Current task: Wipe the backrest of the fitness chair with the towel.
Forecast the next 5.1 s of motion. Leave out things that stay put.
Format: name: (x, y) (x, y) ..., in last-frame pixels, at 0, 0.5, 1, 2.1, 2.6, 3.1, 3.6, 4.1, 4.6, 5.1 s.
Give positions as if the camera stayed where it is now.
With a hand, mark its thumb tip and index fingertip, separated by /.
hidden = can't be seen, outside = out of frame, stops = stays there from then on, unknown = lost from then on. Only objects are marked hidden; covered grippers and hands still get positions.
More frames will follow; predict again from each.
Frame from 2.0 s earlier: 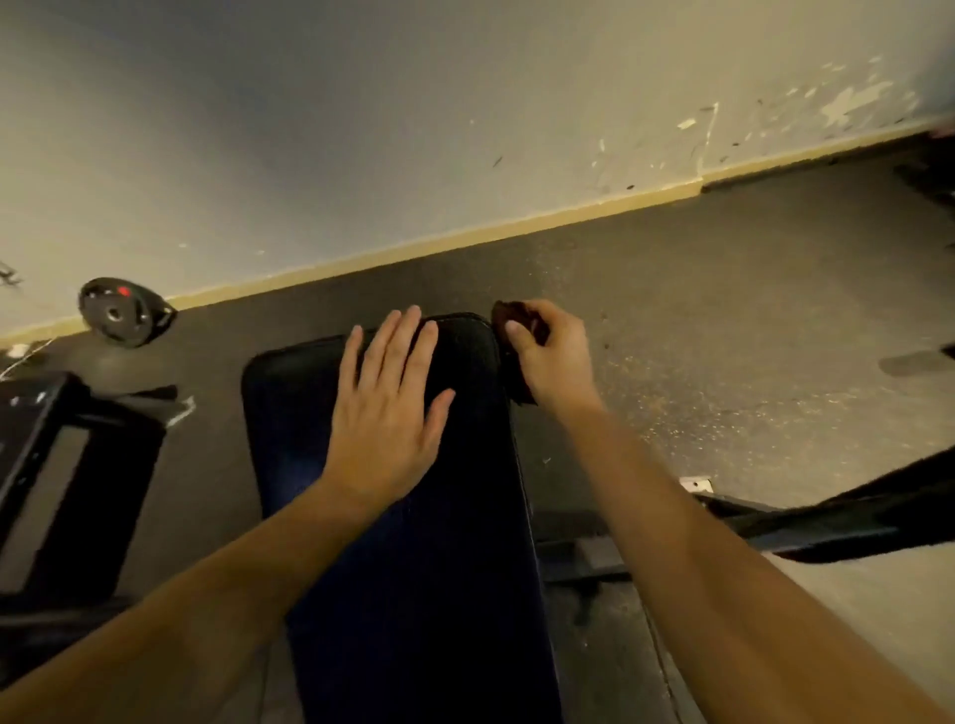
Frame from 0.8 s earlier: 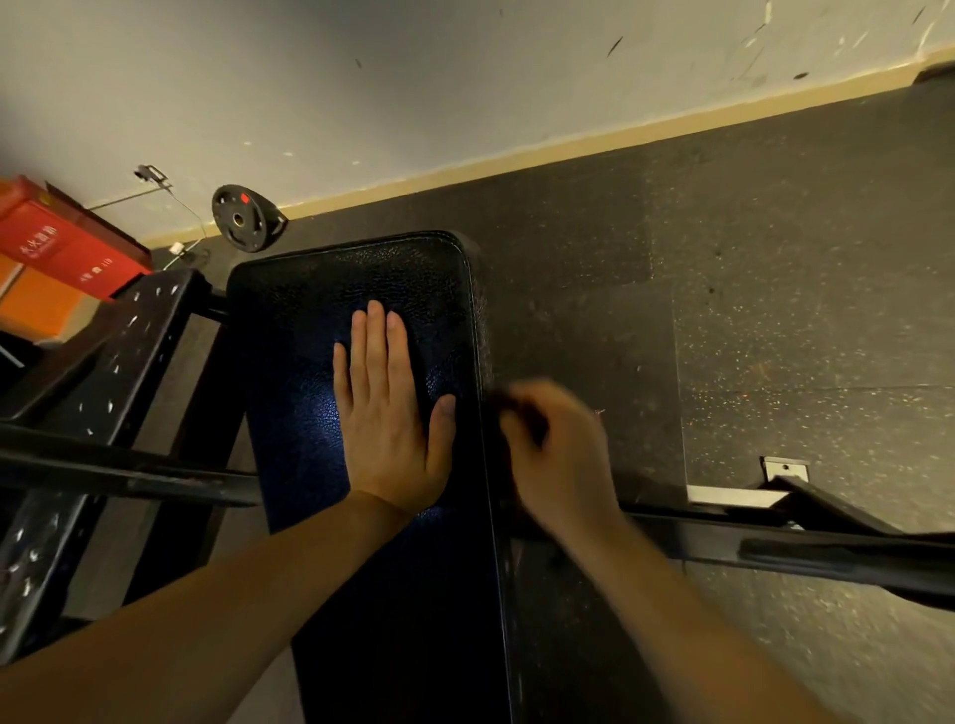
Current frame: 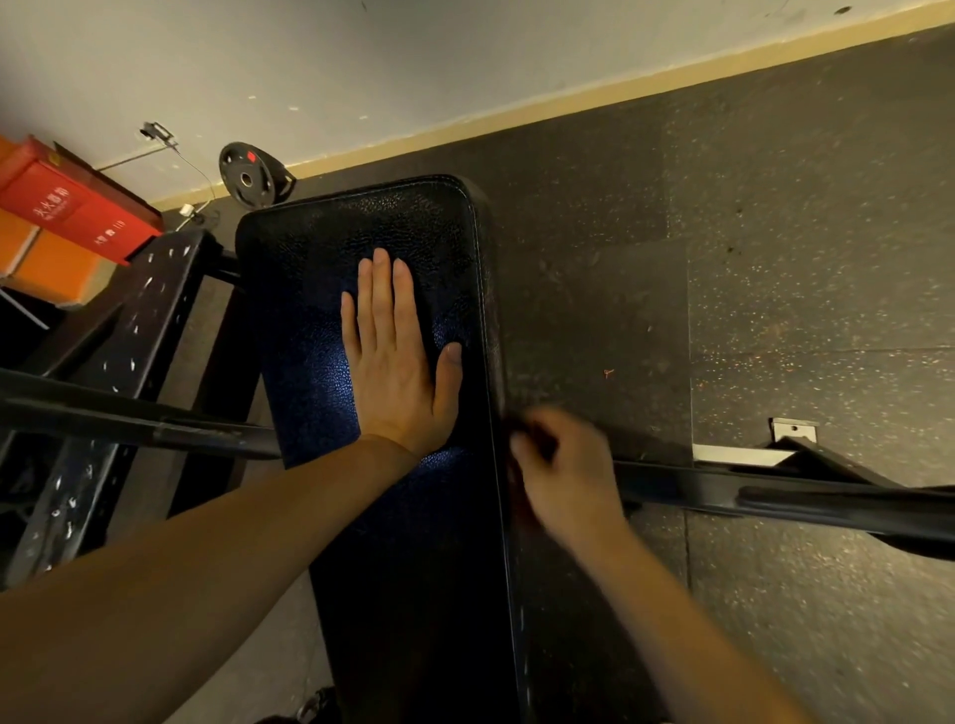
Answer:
dark reddish-brown towel: (525, 460) (523, 381) (534, 571) (525, 343) (520, 408) (504, 262) (512, 357) (515, 304) (516, 349) (511, 328)
right hand: (515, 428)/(503, 421) (513, 359)/(501, 351) (521, 567)/(509, 569) (514, 338)/(501, 328) (513, 390)/(495, 382) (520, 267)/(502, 254) (505, 350)/(489, 333) (495, 307)/(514, 293) (516, 326)/(530, 319) (510, 301)/(530, 308)

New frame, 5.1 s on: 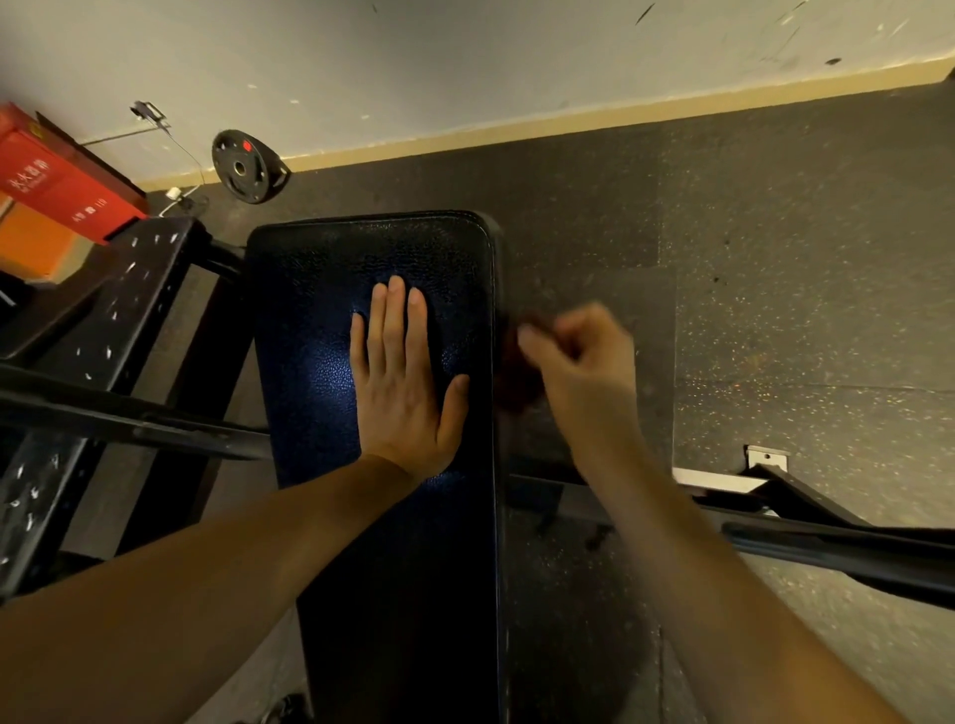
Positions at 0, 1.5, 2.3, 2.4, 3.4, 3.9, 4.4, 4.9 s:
dark reddish-brown towel: (521, 363) (567, 590) (523, 685) (523, 599) (521, 714) (521, 719) (516, 619) (521, 583)
left hand: (459, 361)/(411, 289) (478, 527)/(459, 460) (487, 546)/(465, 482) (490, 548)/(465, 482) stops
right hand: (521, 336)/(541, 345) (559, 602)/(561, 591) (509, 669)/(506, 661) (513, 577)/(512, 570) (513, 700)/(506, 683) (514, 703)/(504, 693) (510, 589)/(503, 590) (516, 563)/(506, 552)

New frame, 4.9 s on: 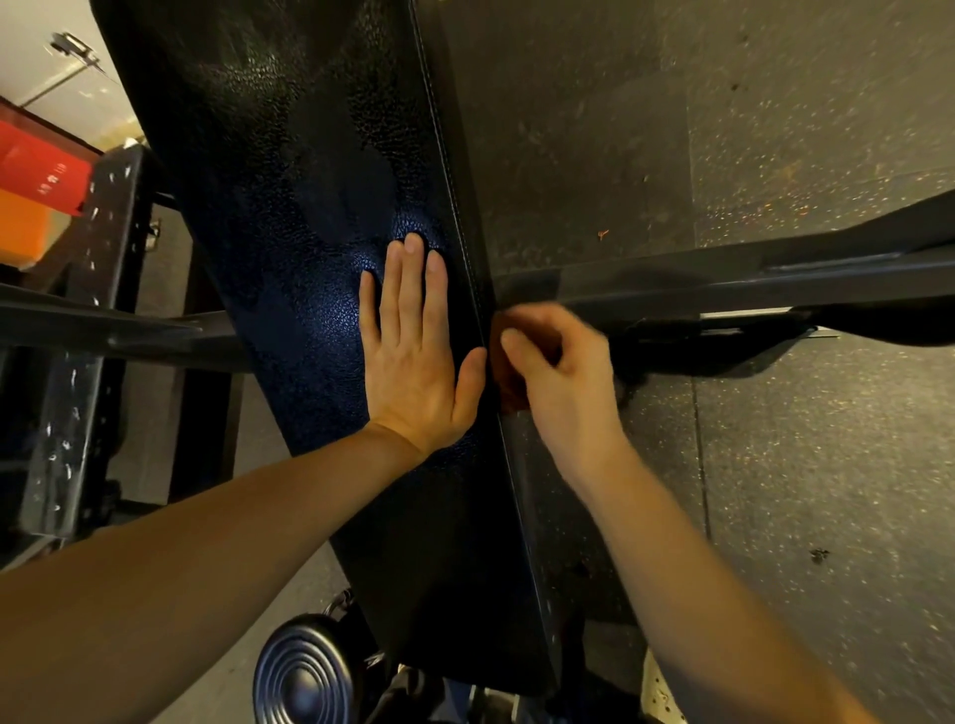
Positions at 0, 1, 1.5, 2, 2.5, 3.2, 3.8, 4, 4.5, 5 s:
dark reddish-brown towel: (515, 358) (510, 313) (545, 482) (525, 433) (514, 409) (567, 603) (564, 652) (547, 559) (568, 639) (566, 645)
left hand: (480, 333)/(431, 249) (477, 336)/(431, 249) (481, 338)/(433, 250) (479, 339)/(434, 251) (482, 340)/(433, 250) (481, 333)/(431, 249) (517, 531)/(490, 467) stops
right hand: (505, 337)/(491, 325) (507, 292)/(517, 261) (541, 460)/(533, 449) (521, 384)/(518, 380) (512, 370)/(503, 366) (563, 554)/(547, 551) (563, 640)/(553, 626) (548, 534)/(540, 519) (559, 632)/(554, 630) (565, 632)/(557, 632)

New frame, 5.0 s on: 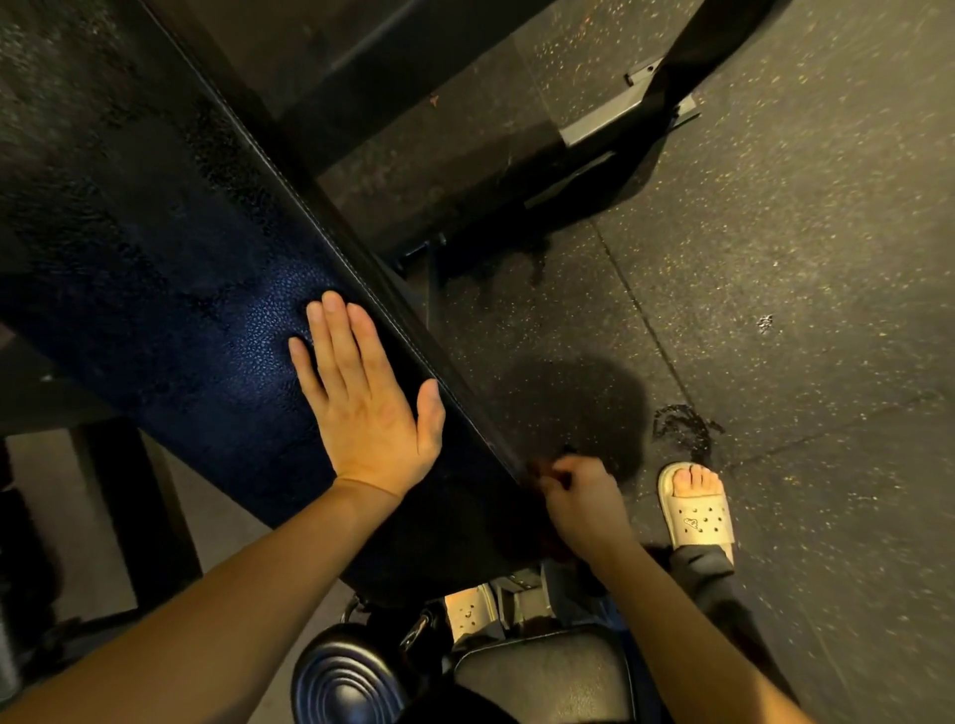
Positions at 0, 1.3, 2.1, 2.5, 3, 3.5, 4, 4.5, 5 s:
dark reddish-brown towel: (546, 485) (488, 429) (452, 358) (440, 341) (468, 340) (459, 303) (517, 401) (525, 452) (488, 430)
right hand: (541, 474)/(533, 477) (482, 393)/(469, 391) (452, 342)/(431, 335) (439, 325)/(424, 312) (458, 317)/(447, 310) (473, 300)/(447, 281) (510, 408)/(496, 398) (523, 465)/(514, 460) (493, 419)/(480, 417)

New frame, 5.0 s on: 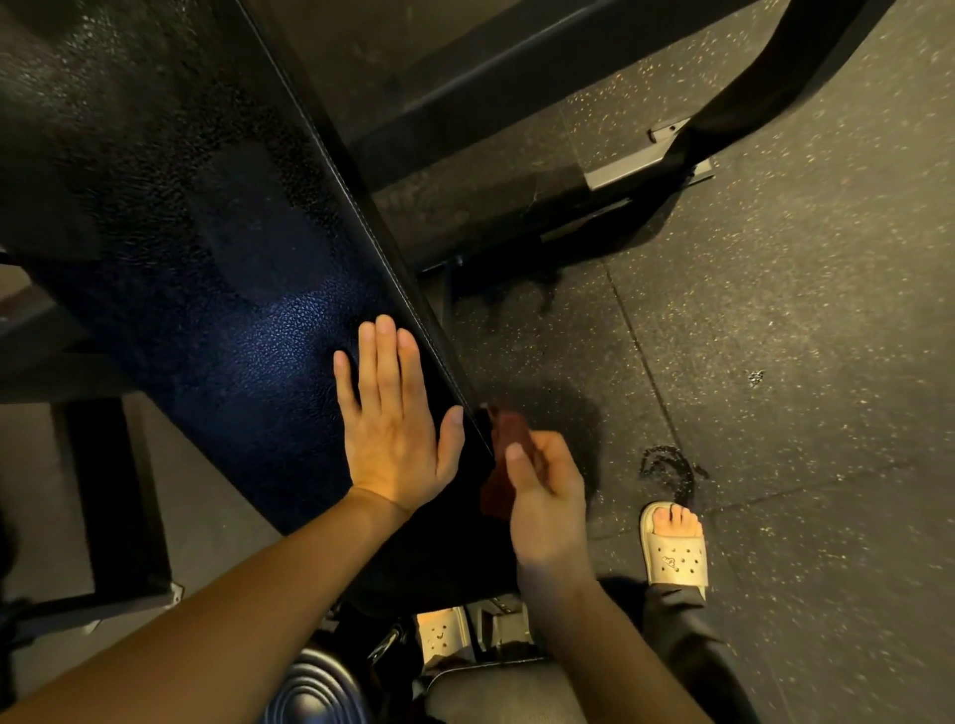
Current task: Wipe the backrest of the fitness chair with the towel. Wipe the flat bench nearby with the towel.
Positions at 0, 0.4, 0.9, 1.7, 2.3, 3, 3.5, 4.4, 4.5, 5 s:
dark reddish-brown towel: (504, 455) (506, 456) (447, 334) outside hidden hidden outside outside outside outside
left hand: (457, 395)/(400, 326) (455, 397)/(402, 327) (385, 401)/(319, 314) outside unknown
right hand: (510, 446)/(499, 442) (510, 448)/(493, 441) (454, 325)/(432, 320) outside unknown

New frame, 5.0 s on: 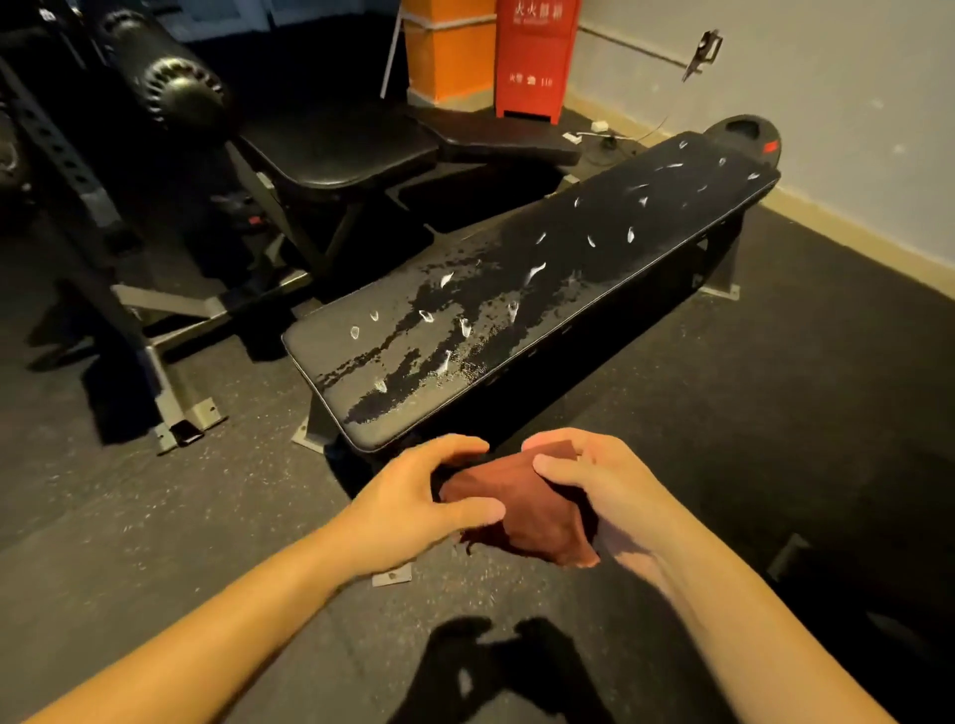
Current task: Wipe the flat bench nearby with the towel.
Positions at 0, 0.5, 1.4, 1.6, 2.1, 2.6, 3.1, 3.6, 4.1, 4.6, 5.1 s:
dark reddish-brown towel: (525, 505) (520, 542) (396, 437) (469, 365) (366, 388) (371, 383) (365, 343) (376, 309) (363, 298) (333, 317) (339, 333)
left hand: (500, 499)/(494, 452) (474, 533)/(497, 516) (396, 434)/(377, 399) (395, 430)/(377, 404) (377, 443)/(336, 391) (394, 435)/(334, 386) (396, 425)/(327, 377) (384, 418)/(316, 369) (377, 419)/(310, 372) (376, 420)/(310, 372) (375, 422)/(314, 379)
right hand: (534, 463)/(520, 452) (507, 499)/(485, 500) (392, 415)/(379, 410) (457, 345)/(464, 342) (377, 393)/(374, 383) (386, 385)/(375, 375) (377, 342)/(368, 333) (387, 307)/(379, 299) (373, 302)/(367, 293) (341, 317)/(333, 311) (344, 338)/(337, 329)

